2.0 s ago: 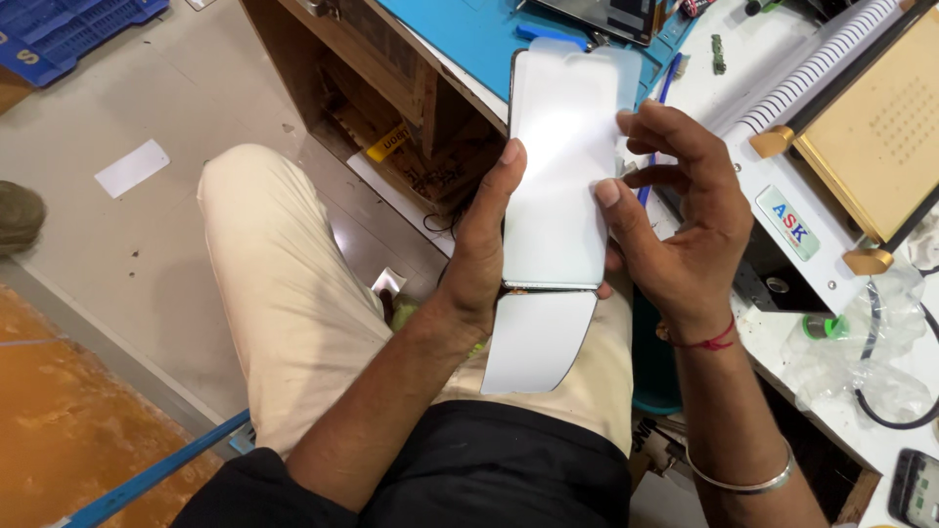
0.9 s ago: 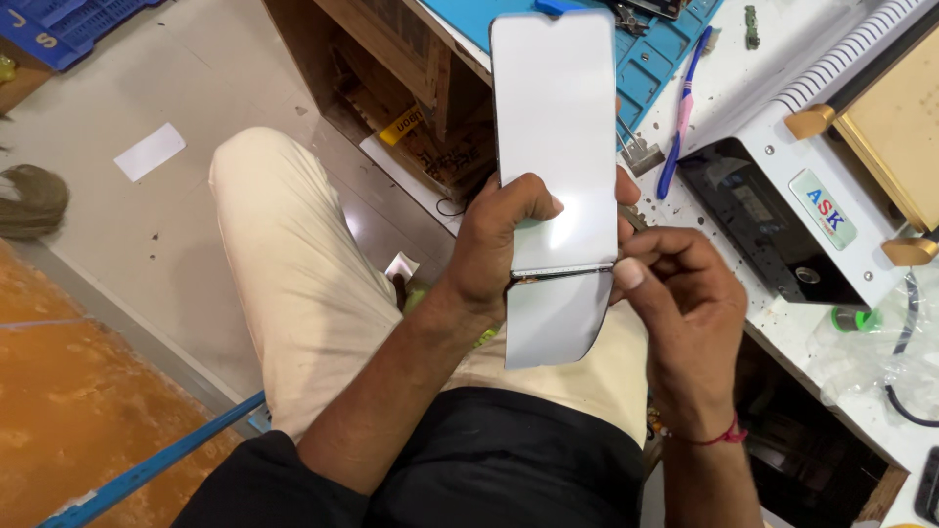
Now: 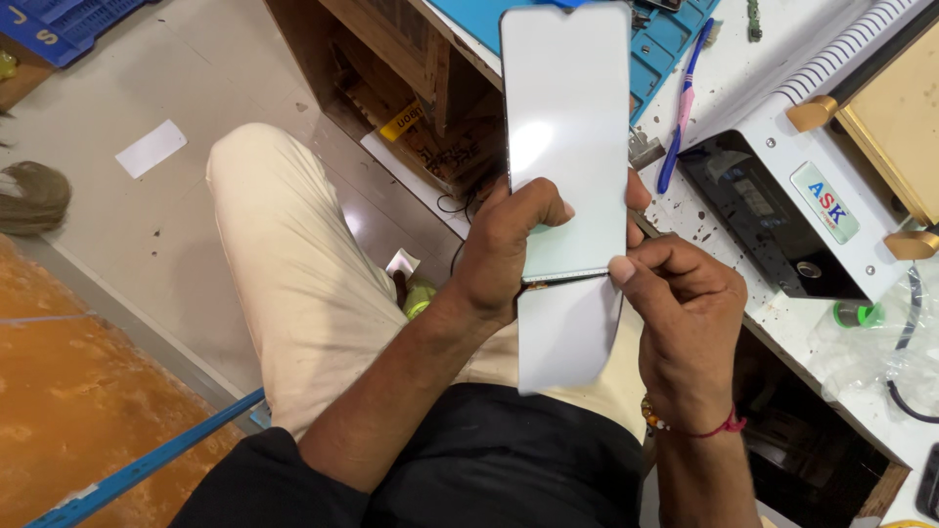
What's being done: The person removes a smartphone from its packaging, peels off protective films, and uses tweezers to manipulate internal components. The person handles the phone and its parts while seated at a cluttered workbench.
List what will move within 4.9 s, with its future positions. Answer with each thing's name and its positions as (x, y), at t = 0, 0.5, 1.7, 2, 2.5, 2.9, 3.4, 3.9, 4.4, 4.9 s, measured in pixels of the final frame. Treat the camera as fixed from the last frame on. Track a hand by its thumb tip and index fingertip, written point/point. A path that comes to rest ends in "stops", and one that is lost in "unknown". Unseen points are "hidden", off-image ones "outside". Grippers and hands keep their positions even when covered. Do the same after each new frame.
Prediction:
smartphone display assembly with backing sheet and orange flex cable: (568, 144) (560, 139) (519, 99) (508, 90) (466, 88) (431, 86) (432, 87) (456, 83) (454, 83) (459, 91)
left hand: (560, 207)/(630, 191) (561, 205)/(629, 183) (539, 161)/(609, 136) (514, 142)/(584, 91) (479, 129)/(548, 106) (448, 115)/(517, 91) (458, 129)/(527, 114) (486, 139)/(542, 115) (486, 142)/(537, 117) (493, 138)/(539, 121)
right hand: (616, 264)/(615, 270) (632, 269)/(621, 263) (579, 248)/(599, 214) (622, 294)/(622, 238) (708, 354)/(709, 260) (620, 315)/(669, 209) (621, 318)/(686, 209) (628, 327)/(699, 215) (631, 326)/(712, 218) (579, 292)/(639, 238)

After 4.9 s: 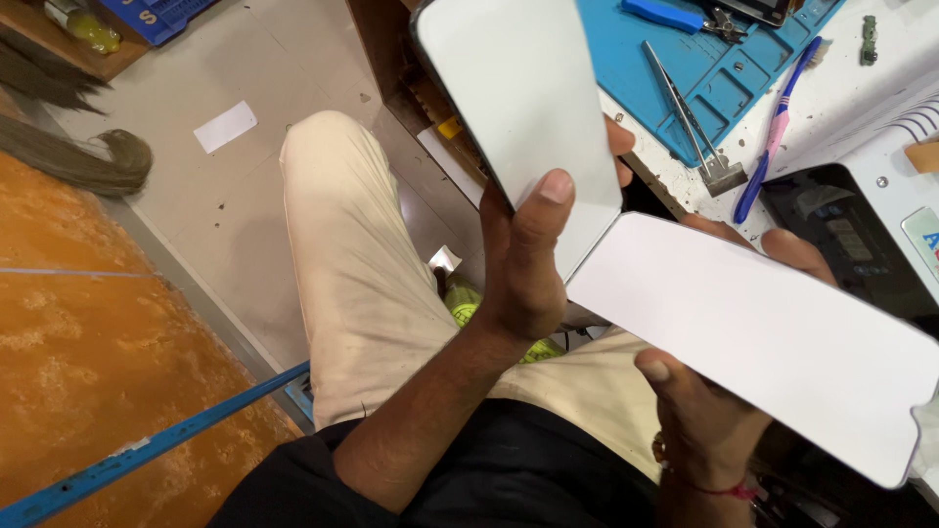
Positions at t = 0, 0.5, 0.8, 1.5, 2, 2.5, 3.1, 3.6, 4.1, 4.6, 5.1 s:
smartphone display assembly with backing sheet and orange flex cable: (525, 117) (531, 136) (551, 121) (535, 150) (594, 141) (689, 131) (762, 232) (782, 266) (813, 317) (852, 351) (774, 310)
left hand: (563, 179)/(610, 156) (513, 240)/(584, 197) (477, 210)/(595, 169) (480, 132)/(571, 119) (526, 123)/(664, 98) (640, 228)/(593, 287) (682, 308)/(619, 340) (692, 334)/(623, 323) (837, 215)/(834, 237) (869, 279)/(888, 281) (788, 233)/(780, 237)
right hand: (634, 338)/(703, 281) (597, 301)/(700, 204) (576, 266)/(671, 175) (604, 241)/(588, 221) (640, 248)/(608, 281) (698, 256)/(650, 275) (924, 158)/(866, 161) outside (935, 339)/(917, 311) outside (909, 309)/(873, 258)

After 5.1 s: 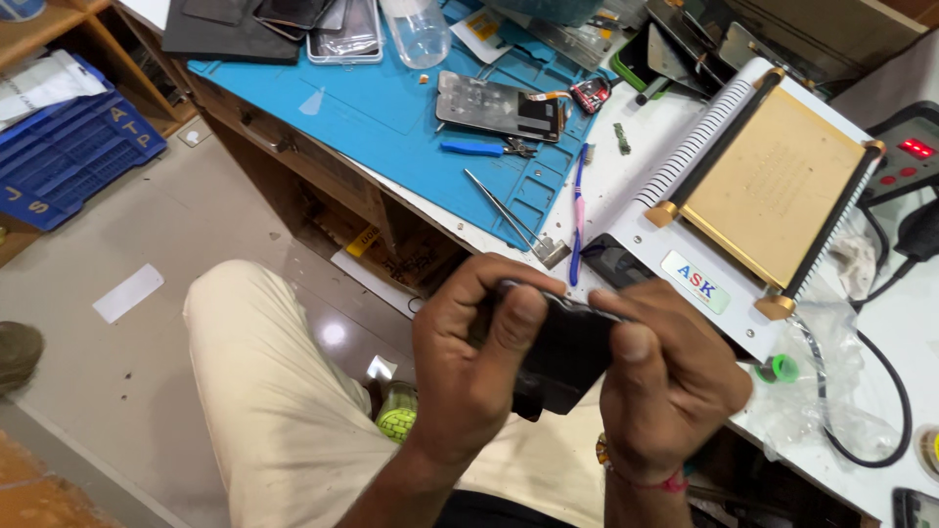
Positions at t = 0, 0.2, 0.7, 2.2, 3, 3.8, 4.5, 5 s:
smartphone display assembly with backing sheet and orange flex cable: (558, 349) (512, 321) (445, 290) (402, 399) (421, 385) (446, 329) (468, 342) (468, 338)
left hand: (532, 297)/(547, 297) (438, 248)/(464, 245) (363, 224)/(387, 212) (346, 247)/(384, 317) (388, 243)/(403, 309) (448, 345)/(450, 320) (451, 337)/(440, 318) (445, 334)/(432, 318)
right hand: (636, 329)/(618, 298) (549, 340)/(551, 314) (498, 341)/(505, 322) (427, 509)/(432, 420) (421, 396)/(423, 334) (480, 347)/(493, 336) (501, 365)/(511, 353) (508, 368)/(524, 355)

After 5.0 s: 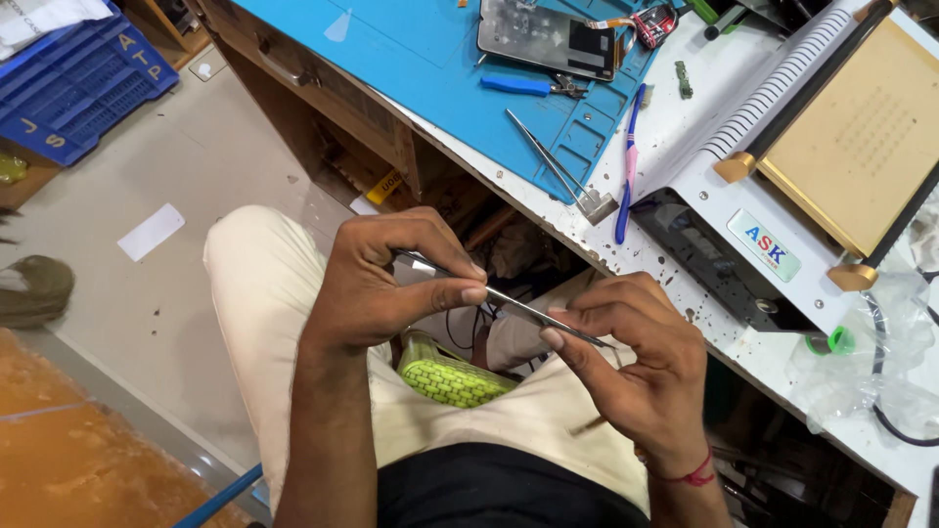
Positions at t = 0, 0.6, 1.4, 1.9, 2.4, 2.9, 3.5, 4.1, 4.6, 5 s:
smartphone display assembly with backing sheet and orange flex cable: (506, 301) (530, 300) (549, 347) (527, 310) (503, 303) (493, 288) (500, 272) (474, 262) (433, 255) (440, 247)
left hand: (481, 295)/(467, 277) (549, 308)/(531, 287) (533, 263)/(546, 243) (532, 275)/(519, 255) (511, 259)/(499, 243) (449, 216)/(439, 206) (475, 210)/(534, 160) (468, 244)/(499, 165) (410, 219)/(433, 150) (386, 186)/(468, 128)
right hand: (548, 335)/(567, 322) (564, 314)/(573, 301) (556, 351)/(514, 338) (571, 289)/(578, 268) (552, 317)/(561, 287) (527, 331)/(537, 309) (546, 304)/(553, 294) (506, 306)/(515, 293) (487, 358)/(460, 295) (561, 296)/(566, 267)

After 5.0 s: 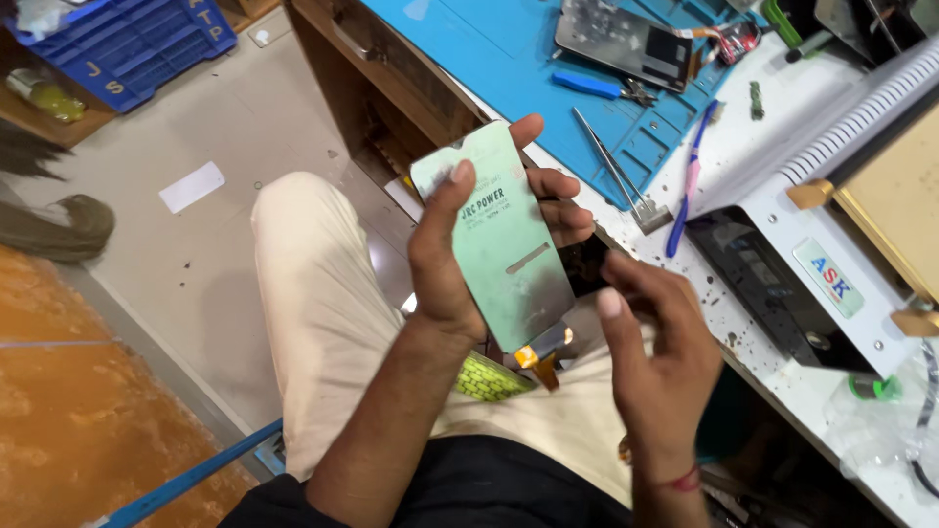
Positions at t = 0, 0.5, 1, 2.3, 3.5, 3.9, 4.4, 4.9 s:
smartphone display assembly with backing sheet and orange flex cable: (496, 238) (525, 264) (538, 269) (514, 238) (499, 229) (529, 243) (533, 244) (488, 230)
left hand: (456, 171)/(536, 126) (504, 168)/(598, 177) (517, 174)/(605, 190) (461, 163)/(548, 147) (444, 175)/(535, 137) (516, 226)/(559, 160) (523, 227)/(558, 164) (445, 195)/(493, 138)
right hand: (608, 301)/(616, 273) (568, 347)/(558, 376) (573, 345)/(555, 384) (547, 318)/(633, 259) (651, 294)/(610, 296) (548, 305)/(558, 287) (562, 289)/(569, 281) (568, 296)/(576, 293)

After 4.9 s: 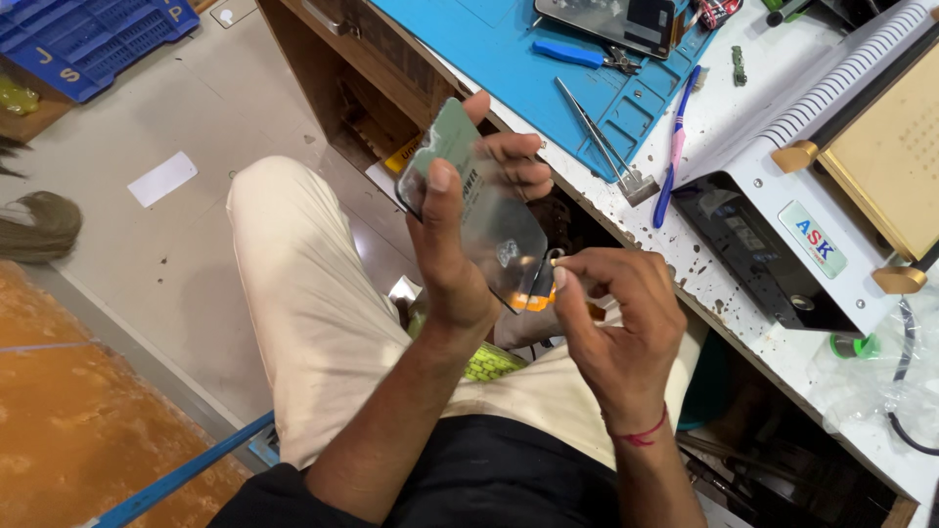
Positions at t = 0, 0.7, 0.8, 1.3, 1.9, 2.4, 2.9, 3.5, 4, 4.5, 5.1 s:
smartphone display assembly with backing sheet and orange flex cable: (477, 208) (479, 212) (478, 210) (476, 210) (474, 206) (467, 203) (455, 205) (468, 215) (443, 206) stops
left hand: (432, 169)/(480, 110) (443, 184)/(479, 117) (441, 182)/(477, 115) (443, 187)/(476, 117) (436, 178)/(473, 114) (427, 178)/(463, 110) (399, 177)/(444, 107) (441, 209)/(458, 124) (372, 181)/(432, 113) (368, 185)/(432, 107) (362, 156)/(439, 95)
right hand: (559, 275)/(567, 271) (540, 281)/(548, 274) (549, 279)/(556, 271) (546, 278)/(553, 267) (538, 286)/(541, 276) (549, 310)/(527, 281) (547, 327)/(523, 281) (536, 306)/(525, 258) (580, 338)/(590, 304) (526, 338)/(539, 274) (594, 291)/(595, 240)

